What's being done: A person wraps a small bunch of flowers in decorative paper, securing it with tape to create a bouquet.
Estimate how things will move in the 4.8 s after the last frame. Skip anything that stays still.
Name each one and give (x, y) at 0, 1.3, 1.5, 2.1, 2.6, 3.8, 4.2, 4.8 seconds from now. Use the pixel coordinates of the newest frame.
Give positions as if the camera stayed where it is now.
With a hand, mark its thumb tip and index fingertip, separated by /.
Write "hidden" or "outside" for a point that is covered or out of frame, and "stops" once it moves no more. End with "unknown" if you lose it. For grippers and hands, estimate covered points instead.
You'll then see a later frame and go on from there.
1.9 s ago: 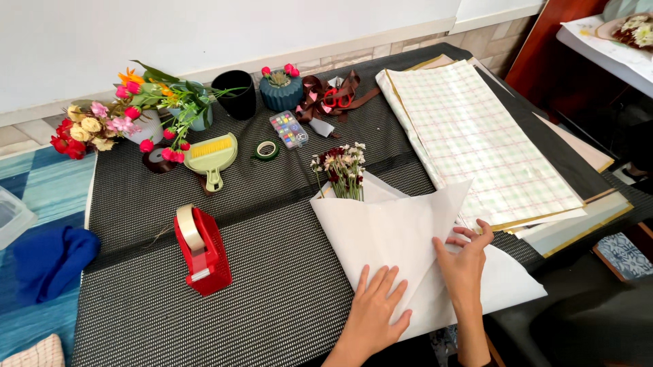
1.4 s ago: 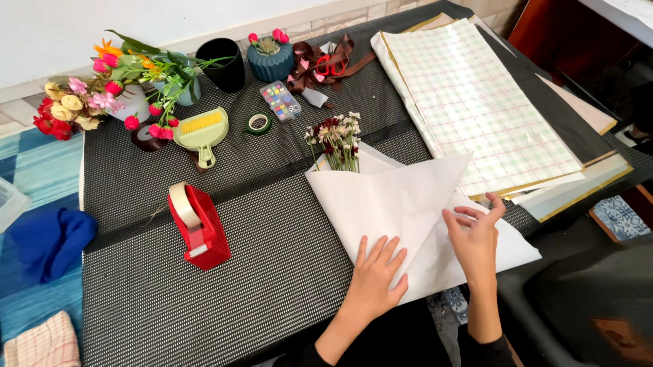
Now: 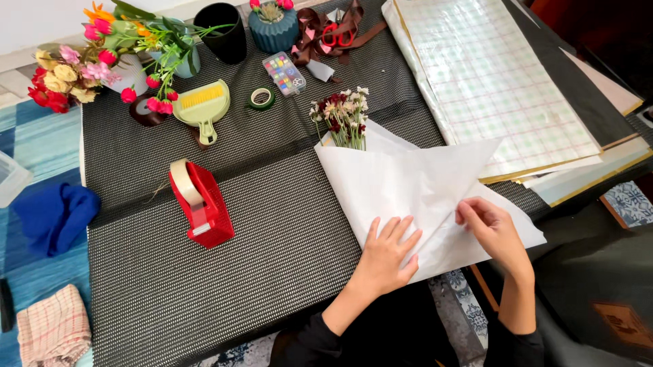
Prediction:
flower bouquet in white gold-edged paper: (396, 196) (398, 195) (399, 195) (398, 194) (400, 194) (402, 190) (401, 190) (374, 182)
piece of clear tape: (455, 212) (436, 223) (435, 224) (437, 225) (437, 225) hidden hidden hidden
left hand: (416, 258)/(422, 233) (419, 245)/(434, 221) (419, 246)/(433, 221) (419, 246)/(432, 221) (419, 245)/(429, 214) (407, 236)/(421, 218) (407, 236)/(421, 203) (340, 183)/(386, 176)
right hand: (460, 204)/(454, 211) (438, 224)/(454, 241) (436, 223)/(457, 244) (453, 236)/(479, 248) (482, 252)/(475, 268) (440, 242)/(446, 219) (436, 248)/(440, 224) (368, 252)/(378, 243)

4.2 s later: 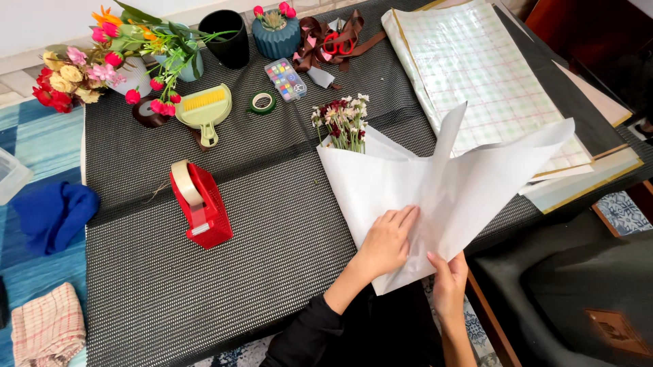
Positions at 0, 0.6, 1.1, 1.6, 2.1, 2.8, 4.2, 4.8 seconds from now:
flower bouquet in white gold-edged paper: (398, 196) (371, 187) (366, 185) (359, 189) (358, 190) (358, 190) (357, 188) (363, 187)
left hand: (403, 241)/(416, 209) (338, 187)/(383, 181) (361, 212)/(354, 224) (339, 214)/(324, 204) (329, 213)/(317, 204) (327, 209)/(317, 203) (329, 210)/(308, 198) (334, 201)/(341, 196)
right hand: (431, 253)/(435, 229) (364, 255)/(374, 247) (360, 260)/(370, 250) (380, 237)/(381, 228) (377, 234)/(412, 210) (370, 233)/(405, 211) (367, 236)/(374, 219) (363, 242)/(372, 224)

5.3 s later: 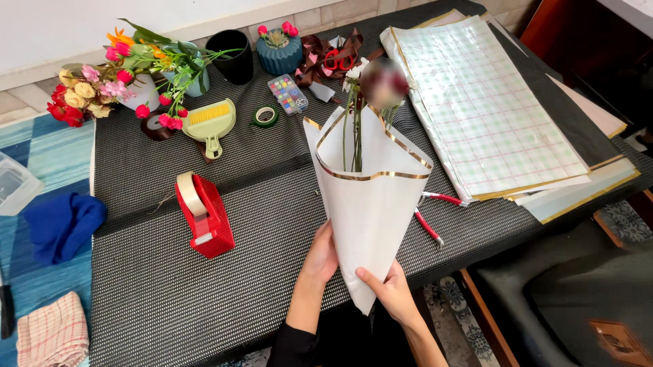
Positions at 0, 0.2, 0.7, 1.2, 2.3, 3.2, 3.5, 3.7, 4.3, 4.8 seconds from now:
flower bouquet in white gold-edged paper: (367, 194) (361, 199) (354, 204) (344, 212) (355, 223) stops
left hand: (338, 215)/(351, 213) (335, 226)/(352, 225) (323, 222)/(343, 214) (352, 256)/(339, 228) (346, 255)/(344, 238) (348, 248)/(351, 243) (347, 243)/(346, 241) (340, 243)/(341, 225) (346, 247)/(339, 226) (327, 239)/(323, 223)
right hand: (359, 269)/(361, 255) (357, 278)/(359, 262) (354, 283)/(357, 279) (354, 287)/(364, 290) (350, 297)/(357, 268) (368, 287)/(365, 274) (370, 255)/(376, 235) (369, 250)/(372, 232) (364, 260)/(361, 238) (361, 264)/(363, 240)

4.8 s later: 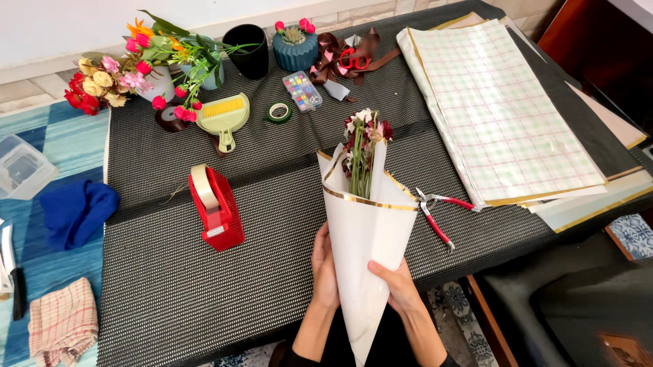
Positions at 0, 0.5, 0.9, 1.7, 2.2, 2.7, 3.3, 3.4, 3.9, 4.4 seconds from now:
flower bouquet in white gold-edged paper: (367, 226) (364, 225) (348, 214) (356, 205) (352, 212) stops
left hand: (337, 238)/(333, 222) (358, 250)/(347, 233) (345, 245)/(336, 232) (388, 267)/(358, 218) (370, 240)/(360, 216) (372, 240)/(363, 218) (237, 233)/(210, 228) (243, 235)/(195, 228) (240, 236)/(208, 237) (239, 234)/(207, 234)
right hand: (370, 264)/(372, 241) (364, 262)/(371, 238) (364, 251)/(406, 216) (368, 246)/(367, 215) (367, 226)/(360, 220) (373, 230)/(372, 213) (367, 240)/(359, 233) (364, 237)/(352, 234) (336, 220)/(332, 215) (232, 214)/(231, 218)

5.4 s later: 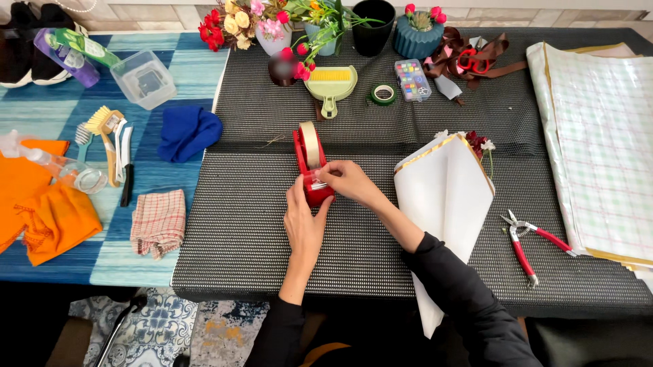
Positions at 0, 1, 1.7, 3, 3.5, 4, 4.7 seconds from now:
flower bouquet in white gold-edged paper: (445, 212) (445, 212) (445, 212) (445, 212) (445, 212) (459, 214) (455, 222)
piece of clear tape: hidden hidden (322, 192) (325, 194) (337, 201) (344, 185) (431, 188)
left hand: (332, 197)/(303, 177) (327, 197)/(306, 180) (325, 200)/(308, 182) (318, 177)/(306, 180) (300, 197)/(292, 192) (443, 316)/(431, 269) (448, 312)/(437, 270)
right hand: (317, 175)/(315, 179) (317, 180)/(323, 191) (322, 197)/(326, 201) (323, 199)/(330, 202) (334, 199)/(335, 208) (350, 184)/(338, 186) (435, 201)/(434, 203)

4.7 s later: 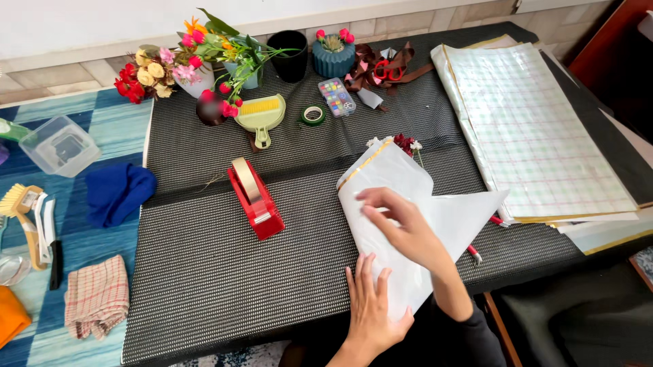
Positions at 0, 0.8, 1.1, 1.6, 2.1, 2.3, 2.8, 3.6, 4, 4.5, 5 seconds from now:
piece of clear tape: (359, 199) (516, 223) (506, 209) (449, 188) (423, 192) (421, 200) (400, 212) (402, 212) (395, 219) stops
left hand: (410, 310)/(390, 272) (418, 286)/(396, 252) (416, 282)/(408, 243) (420, 272)/(406, 251) (408, 262)/(405, 236) stops
right hand: (365, 210)/(365, 212) (464, 237)/(514, 221) (453, 225)/(505, 206) (411, 218)/(448, 190) (413, 218)/(419, 191) (425, 206)/(419, 203) (403, 216)/(397, 211) (409, 219)/(402, 205) (402, 225)/(395, 216) (400, 228)/(393, 209) (397, 231)/(399, 207)

